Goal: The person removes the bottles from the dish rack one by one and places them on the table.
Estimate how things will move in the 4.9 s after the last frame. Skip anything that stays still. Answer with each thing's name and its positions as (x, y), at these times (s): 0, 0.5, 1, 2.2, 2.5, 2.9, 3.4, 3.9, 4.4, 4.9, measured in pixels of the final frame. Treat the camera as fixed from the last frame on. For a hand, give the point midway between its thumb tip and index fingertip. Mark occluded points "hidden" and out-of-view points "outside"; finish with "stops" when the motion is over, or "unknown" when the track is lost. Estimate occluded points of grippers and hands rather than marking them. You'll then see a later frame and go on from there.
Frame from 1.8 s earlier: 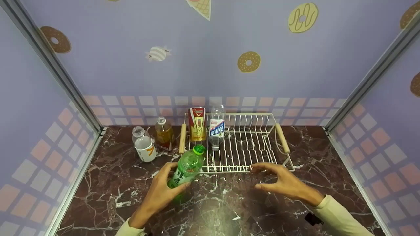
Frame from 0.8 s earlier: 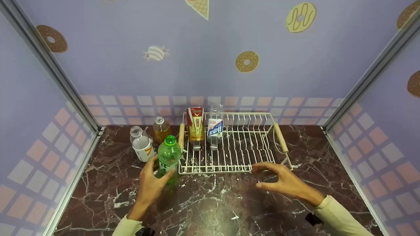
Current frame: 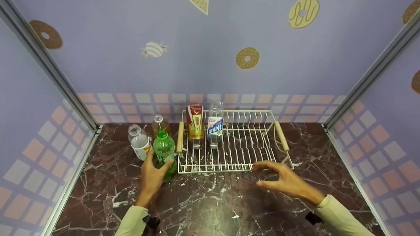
left hand: (164, 151) (163, 148) (163, 146) (160, 150) (160, 156) (163, 160) (175, 161) (183, 158) (185, 156) unknown
right hand: (253, 171) (254, 170) (255, 170) (256, 169) (257, 167) (256, 166) (257, 165) (258, 164) (258, 163) (258, 159)

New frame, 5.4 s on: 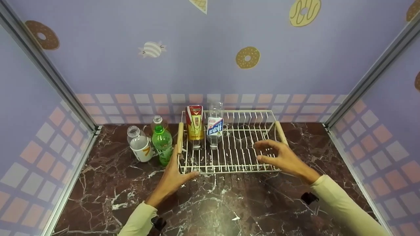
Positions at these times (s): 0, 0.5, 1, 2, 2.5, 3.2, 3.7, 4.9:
clear bottle with blue and white label: (215, 126) (215, 126) (215, 126) (215, 126) (215, 126) (215, 125) (215, 125) (236, 124)
right hand: (254, 150) (247, 140) (240, 133) (229, 128) (221, 126) (216, 124) (214, 128) (235, 126)

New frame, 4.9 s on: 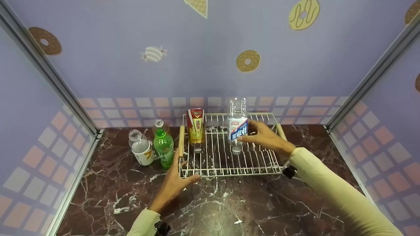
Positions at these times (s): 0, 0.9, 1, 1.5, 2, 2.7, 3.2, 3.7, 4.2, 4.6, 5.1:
clear bottle with blue and white label: (238, 127) (246, 137) (245, 139) (242, 142) (235, 147) (236, 162) (237, 167) (239, 168) (239, 170) (238, 171) (235, 175)
left hand: (186, 158) (186, 158) (187, 158) (186, 159) (186, 159) (186, 158) (185, 160) (184, 163) (193, 164) (201, 166) (210, 170)
right hand: (237, 129) (246, 141) (246, 143) (245, 146) (245, 149) (245, 155) (246, 159) (247, 160) (248, 161) (247, 162) (245, 165)

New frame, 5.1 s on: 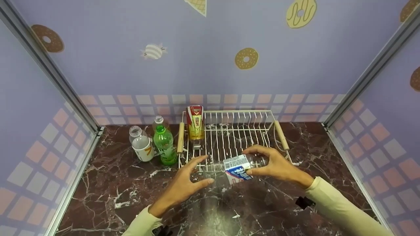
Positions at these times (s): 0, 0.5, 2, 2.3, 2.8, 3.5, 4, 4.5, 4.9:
clear bottle with blue and white label: (233, 170) (233, 175) (226, 180) (225, 181) (224, 182) (222, 183) (217, 183) (211, 182) (200, 180)
left hand: (208, 165) (218, 169) (220, 181) (221, 182) (222, 183) (221, 184) (217, 184) (208, 183) (199, 180)
right hand: (243, 161) (242, 166) (232, 176) (231, 176) (229, 178) (228, 178) (228, 175) (231, 172) (234, 170)

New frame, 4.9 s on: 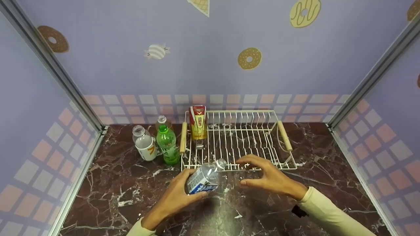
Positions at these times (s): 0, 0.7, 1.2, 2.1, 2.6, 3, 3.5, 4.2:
clear bottle with blue and white label: (202, 180) (175, 174) (157, 167) (146, 165) stops
left hand: (202, 180) (174, 171) (156, 166) (145, 162) (143, 162) (138, 160) (136, 154) (160, 152)

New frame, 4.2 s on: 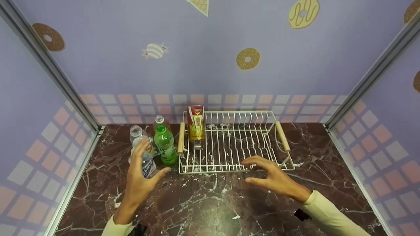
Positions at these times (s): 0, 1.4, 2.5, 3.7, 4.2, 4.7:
left hand: (157, 153) (184, 160) (184, 157) stops
right hand: (241, 169) (242, 170) (243, 169) (227, 139) (221, 131) (218, 127)

